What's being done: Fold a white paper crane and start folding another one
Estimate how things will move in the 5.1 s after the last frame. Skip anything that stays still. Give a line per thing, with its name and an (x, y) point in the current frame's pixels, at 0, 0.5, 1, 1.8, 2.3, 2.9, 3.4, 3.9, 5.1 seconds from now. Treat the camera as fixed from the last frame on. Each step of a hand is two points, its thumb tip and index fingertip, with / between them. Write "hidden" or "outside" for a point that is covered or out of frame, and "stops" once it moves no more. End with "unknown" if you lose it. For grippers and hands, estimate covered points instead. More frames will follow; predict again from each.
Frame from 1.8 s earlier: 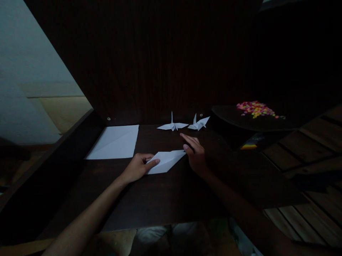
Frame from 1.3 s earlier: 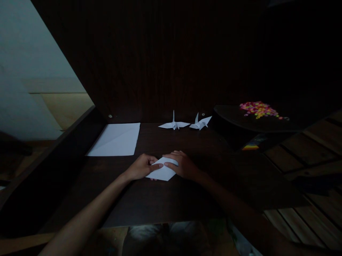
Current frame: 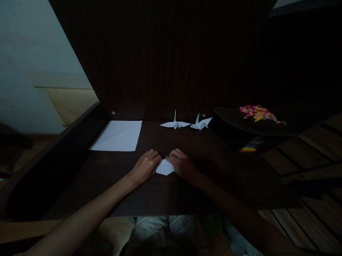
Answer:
left hand: (159, 161)/(160, 164) (158, 163)/(161, 165) (164, 170)/(163, 169) (161, 166)/(163, 160) (163, 168)/(159, 139) (163, 165)/(159, 138) (163, 164)/(162, 144) (163, 165)/(162, 151) (163, 166)/(163, 152)
right hand: (168, 159)/(167, 163) (176, 165)/(167, 163) (171, 154)/(164, 156) (165, 159)/(162, 159) (166, 161)/(160, 159) stops

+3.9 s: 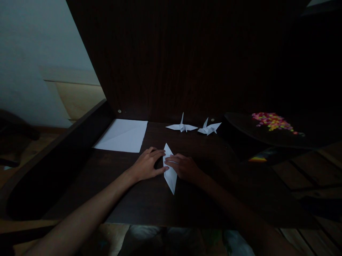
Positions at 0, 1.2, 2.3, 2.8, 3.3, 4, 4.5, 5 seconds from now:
right hand: (171, 166)/(165, 163) (173, 167)/(164, 164) (167, 178)/(165, 165) (166, 179)/(167, 167) (167, 176)/(167, 167) (167, 176)/(167, 167) (168, 177)/(167, 168) (168, 179)/(167, 168)

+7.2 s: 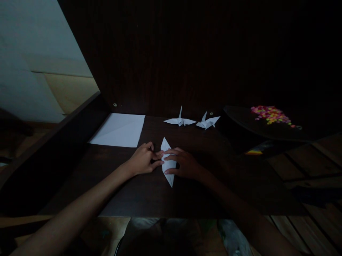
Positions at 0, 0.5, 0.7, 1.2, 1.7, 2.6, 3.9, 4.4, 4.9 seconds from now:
left hand: (163, 163)/(165, 157) (162, 158)/(158, 140) (162, 156)/(162, 149) (162, 159)/(164, 155) (161, 154)/(166, 148) (162, 148)/(163, 151) (164, 153)/(161, 150) (163, 147)/(162, 148) (162, 147)/(165, 143)

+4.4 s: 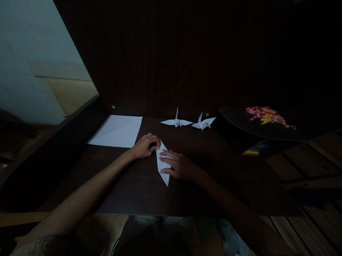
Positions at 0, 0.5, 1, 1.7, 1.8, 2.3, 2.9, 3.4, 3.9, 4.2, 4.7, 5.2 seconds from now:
partly folded white origami paper: (163, 164) (164, 163) (163, 163) (163, 164) (164, 163) (164, 162) (162, 160) (160, 158) (161, 156) (164, 157) stops
left hand: (159, 147)/(158, 149) (158, 148)/(161, 144) (160, 166)/(161, 154) (159, 170)/(163, 158) (160, 168)/(162, 158) (159, 165)/(161, 158) (158, 158)/(164, 154) (159, 153)/(163, 147) (156, 159)/(161, 156) (159, 160)/(162, 157) (160, 159)/(157, 162) (159, 159)/(160, 160)
right hand: (161, 173)/(159, 160) (162, 172)/(159, 160) (166, 165)/(158, 159) (168, 165)/(158, 162) (169, 164)/(158, 161) (174, 158)/(163, 158) (170, 159)/(164, 159) (169, 163)/(164, 161) (164, 161)/(164, 163) (165, 160)/(167, 163) (169, 161)/(171, 163) (167, 159)/(171, 162)

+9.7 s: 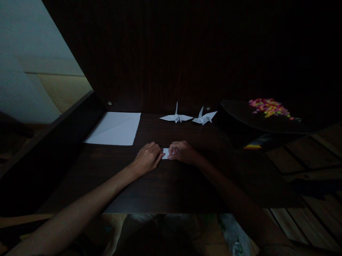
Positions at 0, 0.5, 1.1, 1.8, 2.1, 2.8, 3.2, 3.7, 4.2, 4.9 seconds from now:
left hand: (164, 154)/(161, 155) (164, 154)/(161, 155) (160, 152)/(162, 154) (157, 159)/(163, 150) (158, 154)/(163, 152) (159, 161)/(161, 154) (157, 156)/(161, 152) (157, 157)/(163, 151) (158, 157)/(163, 149) (158, 154)/(161, 152)
right hand: (168, 159)/(171, 156) (169, 157)/(171, 156) (165, 158)/(170, 156) (163, 157)/(164, 151) (163, 156)/(164, 151) (166, 156)/(166, 150) (167, 150)/(167, 152) (164, 161)/(163, 154) (165, 162)/(163, 153) (169, 160)/(160, 150)

